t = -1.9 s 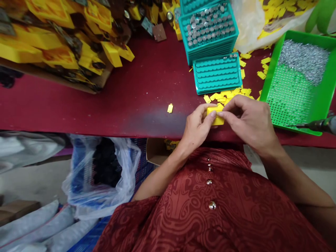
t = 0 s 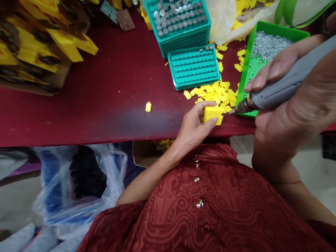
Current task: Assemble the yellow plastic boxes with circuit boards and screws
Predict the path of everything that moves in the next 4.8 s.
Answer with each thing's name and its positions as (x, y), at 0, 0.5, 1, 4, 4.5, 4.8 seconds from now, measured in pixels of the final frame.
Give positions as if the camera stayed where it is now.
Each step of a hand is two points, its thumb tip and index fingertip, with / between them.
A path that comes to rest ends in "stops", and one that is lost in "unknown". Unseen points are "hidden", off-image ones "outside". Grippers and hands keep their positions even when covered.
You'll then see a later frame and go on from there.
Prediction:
yellow plastic box: (213, 115) (214, 117) (216, 119) (208, 106) (146, 146) (138, 157)
left hand: (219, 118)/(215, 106) (220, 118)/(218, 107) (222, 118)/(220, 110) (207, 101)/(213, 95) (151, 140)/(163, 135) (143, 156)/(143, 152)
right hand: (229, 74)/(230, 69) (245, 37)/(237, 46) (244, 72)/(234, 66) unknown

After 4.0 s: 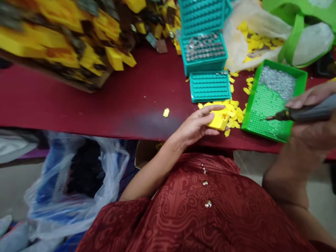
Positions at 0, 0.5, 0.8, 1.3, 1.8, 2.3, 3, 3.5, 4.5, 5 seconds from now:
yellow plastic box: (218, 119) (160, 145) (144, 158) hidden hidden hidden hidden hidden hidden hidden
yellow plastic box: hidden hidden hidden hidden hidden (117, 54) (128, 86) (129, 106) (119, 117) (142, 129)
circuit board with wired buzzer: hidden hidden hidden hidden hidden hidden (133, 76) (134, 97) (126, 104) (149, 111)
yellow plastic box: hidden hidden hidden hidden hidden (136, 56) (144, 91) (159, 106) (170, 93) (175, 77)
yellow plastic box: hidden hidden hidden hidden hidden (125, 24) (135, 46) (141, 58) stops
left hand: (218, 115)/(224, 110) (166, 141)/(175, 139) (150, 157)/(150, 154) (126, 71)/(109, 56) (133, 47)/(107, 26) (127, 42)/(126, 33) (137, 83)/(139, 68) (136, 100)/(141, 93) (106, 100)/(128, 101) (123, 121)/(155, 105)

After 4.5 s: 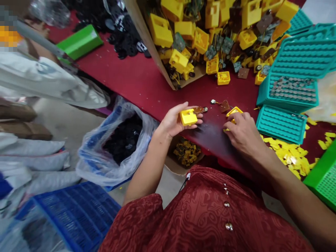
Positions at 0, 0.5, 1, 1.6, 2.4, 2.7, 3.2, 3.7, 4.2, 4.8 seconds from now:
yellow plastic box: (188, 117) (213, 139) (226, 142) (205, 122) (208, 126) (216, 131) (231, 141) (223, 131) (241, 143) (254, 150)
circuit board with wired buzzer: (198, 110) (227, 127) (245, 134) (218, 115) (229, 126) (233, 137) (238, 147) (237, 136) (247, 134) (256, 136)
yellow plastic box: (234, 114) (247, 103) stops
left hand: (189, 102)/(200, 108) (211, 128)/(227, 122) (230, 133)/(241, 132) (212, 122)/(210, 115) (220, 138)/(210, 118) (226, 143)/(218, 124) (239, 153)/(231, 136) (230, 127)/(224, 132) (238, 138)/(247, 141) (260, 151)/(261, 145)
right hand: (226, 127)/(224, 128) (221, 133)/(214, 123) (242, 137)/(239, 131) (225, 117)/(223, 114) (246, 120)/(242, 119) (248, 136)/(246, 131) (249, 146)/(243, 143) (254, 129)/(252, 133) (259, 141)/(254, 140) (255, 153)/(252, 151)

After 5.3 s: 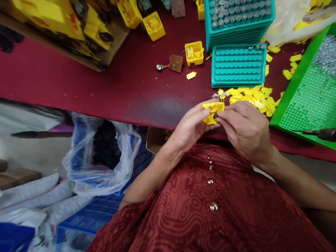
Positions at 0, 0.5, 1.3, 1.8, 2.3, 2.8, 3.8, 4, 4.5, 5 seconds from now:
yellow plastic box: (213, 113) (209, 111) (204, 122) (201, 118) (192, 117) (200, 118) (208, 120) (209, 120) stops
circuit board with wired buzzer: (218, 95) (213, 95) (220, 102) (205, 99) (188, 134) (201, 122) (209, 120) stops
left hand: (216, 108)/(221, 104) (225, 112)/(216, 103) (222, 128)/(210, 114) (211, 110)/(207, 110) (196, 114)/(200, 108) (201, 117)/(207, 104) (210, 118)/(213, 109) (207, 119)/(214, 109) (216, 125)/(215, 108) (214, 118)/(217, 109)
right hand: (219, 116)/(219, 121) (231, 110)/(229, 102) (219, 101)/(226, 105) (210, 101)/(208, 102) (199, 136)/(190, 142) (206, 119)/(199, 121) (214, 117)/(204, 114) (216, 115)/(204, 111) (217, 116)/(207, 113) (216, 117)/(213, 116)

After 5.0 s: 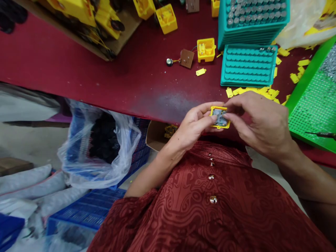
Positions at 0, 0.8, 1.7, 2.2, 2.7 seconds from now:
grey electric screwdriver: (327, 135) (327, 135) outside outside outside
yellow plastic box: (220, 117) (226, 110) (251, 116) (255, 116) (257, 115)
circuit board with wired buzzer: (220, 117) (226, 110) (251, 116) (255, 116) (257, 115)
left hand: (224, 114)/(226, 106) (230, 110)/(227, 98) (263, 118)/(254, 110) (266, 118)/(259, 109) (269, 117)/(260, 108)
right hand: (226, 114)/(224, 113) (288, 169)/(290, 136) unknown

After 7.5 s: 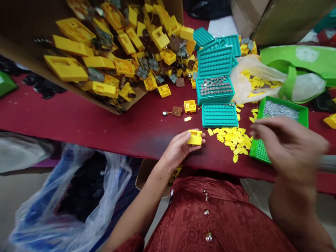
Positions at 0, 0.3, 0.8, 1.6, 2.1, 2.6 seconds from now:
silver button batteries: (230, 104) (230, 104) (229, 104) (195, 133) (201, 137) (210, 137)
left hand: (197, 133)/(200, 131) (198, 134)/(196, 129) (197, 134)/(195, 129) (198, 136)/(194, 126) (202, 142)/(199, 131) (202, 139)/(200, 128)
right hand: (257, 125)/(253, 123) (237, 105)/(233, 105) (234, 106)/(231, 106) (203, 129)/(205, 130) (204, 133)/(202, 135) (208, 136)/(210, 133)

